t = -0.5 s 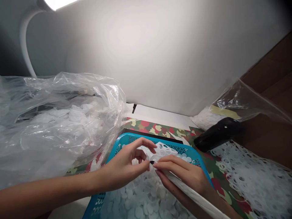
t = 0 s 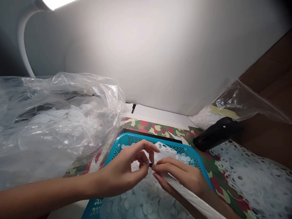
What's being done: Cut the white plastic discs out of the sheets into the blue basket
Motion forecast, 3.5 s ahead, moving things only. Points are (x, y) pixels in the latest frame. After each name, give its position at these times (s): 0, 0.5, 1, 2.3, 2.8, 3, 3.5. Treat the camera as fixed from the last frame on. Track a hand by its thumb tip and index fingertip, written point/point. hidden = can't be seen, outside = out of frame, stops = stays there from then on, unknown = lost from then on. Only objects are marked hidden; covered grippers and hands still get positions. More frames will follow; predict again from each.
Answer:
white-handled craft knife: (192, 198) (210, 189) (205, 193) (186, 179) (189, 170) (191, 169) (194, 165)
left hand: (150, 165)/(160, 156) (149, 161)/(157, 153) (152, 172)/(164, 169) (158, 162)/(156, 169) (158, 163)/(157, 165) (155, 163)/(152, 164) (151, 166)/(149, 172)
right hand: (159, 175)/(153, 174) (173, 165)/(168, 168) (179, 161)/(164, 160) (164, 165)/(164, 174) (165, 162)/(165, 169) (163, 162)/(164, 170) (171, 162)/(173, 166)

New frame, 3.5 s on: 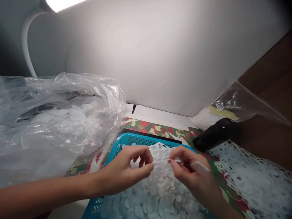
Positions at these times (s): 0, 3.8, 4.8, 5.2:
white-handled craft knife: (194, 165) hidden (198, 173) (203, 178)
white plastic sheet with empty holes: (160, 158) hidden (164, 182) (159, 174)
left hand: (152, 166)/(150, 171) (160, 204)/(165, 159) (159, 163)/(162, 174) (155, 161)/(157, 165)

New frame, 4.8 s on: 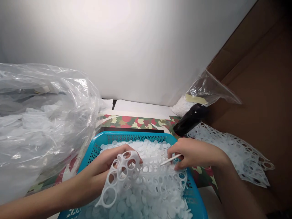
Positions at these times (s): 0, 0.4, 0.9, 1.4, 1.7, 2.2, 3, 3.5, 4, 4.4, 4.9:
white-handled craft knife: (176, 158) (179, 161) (249, 181) (255, 147) (204, 138) (177, 148) (198, 193) (200, 189) (202, 182) (203, 183) (199, 175)
white plastic sheet with empty holes: (144, 175) (138, 169) (143, 184) (151, 186) (145, 187) (124, 180) (117, 180) (112, 183) (110, 186) (110, 185) (113, 173)
left hand: (134, 160)/(140, 169) (129, 158)/(133, 162) unknown
right hand: (177, 169)/(174, 165) (182, 167)/(181, 168) (221, 189)/(226, 198) (213, 166)/(211, 160) (178, 158)/(182, 154) (154, 168)/(156, 165) (164, 185)/(158, 185) (168, 181)/(162, 182) (170, 174)/(165, 179) (171, 174)/(166, 180) (164, 170)/(165, 171)

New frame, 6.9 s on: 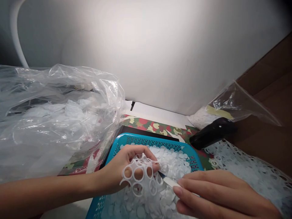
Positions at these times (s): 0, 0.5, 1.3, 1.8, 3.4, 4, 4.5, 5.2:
white-handled craft knife: hidden (188, 195) (186, 195) (206, 179) (200, 184) (180, 188) (181, 185) (185, 183)
white plastic sheet with empty holes: (141, 176) (142, 180) (142, 181) (142, 177) (136, 184) (138, 169) (140, 177) (137, 175)
left hand: (162, 174)/(155, 171) (161, 179)/(157, 177) (160, 180)/(157, 180) (163, 169)/(154, 170) (159, 184)/(149, 180) (152, 159)/(155, 161) (163, 178)/(152, 174) (160, 171)/(143, 172)

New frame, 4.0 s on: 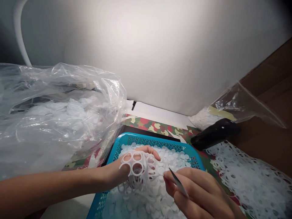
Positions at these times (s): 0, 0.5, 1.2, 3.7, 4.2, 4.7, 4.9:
white-handled craft knife: (182, 189) (184, 186) (187, 184) hidden hidden outside hidden
white plastic sheet with empty holes: (139, 169) (141, 177) (139, 175) hidden hidden hidden hidden
white plastic sheet full of discs: hidden hidden hidden hidden (25, 81) (11, 78) (68, 126)
left hand: (155, 159)/(156, 161) (165, 178)/(154, 175) (163, 171)/(144, 172) (65, 111)/(68, 106) outside (6, 0)/(18, 5) (106, 64)/(103, 66)
right hand: (179, 193)/(175, 199) (178, 189)/(177, 198) (184, 196)/(175, 196) unknown

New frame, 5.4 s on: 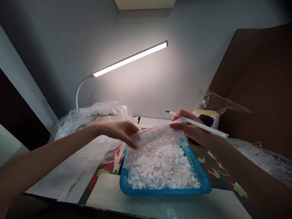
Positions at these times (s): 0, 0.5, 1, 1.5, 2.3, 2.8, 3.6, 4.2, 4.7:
white-handled craft knife: (197, 124) (206, 141) (215, 162) (158, 175) (156, 171) (161, 162) (171, 136) (183, 122) (189, 127)
white plastic sheet full of discs: (154, 141) (154, 138) (153, 164) (142, 165) (141, 166) (141, 164) (148, 157) (158, 137) (156, 132)
left hand: (138, 147)/(143, 142) (124, 138)/(127, 137) (119, 159)/(119, 159) (116, 161)/(115, 163) (121, 166)/(124, 166) (120, 159)/(120, 168) (125, 140)/(123, 147) (163, 118)/(159, 121) (162, 115)/(162, 118)
right hand: (172, 125)/(182, 122) (186, 144)/(190, 142) (184, 150)/(181, 155) (148, 171)/(146, 170) (146, 169)/(148, 167) (148, 153)/(152, 152) (149, 129)/(147, 132) (167, 119)/(167, 117) (172, 112)/(166, 114)

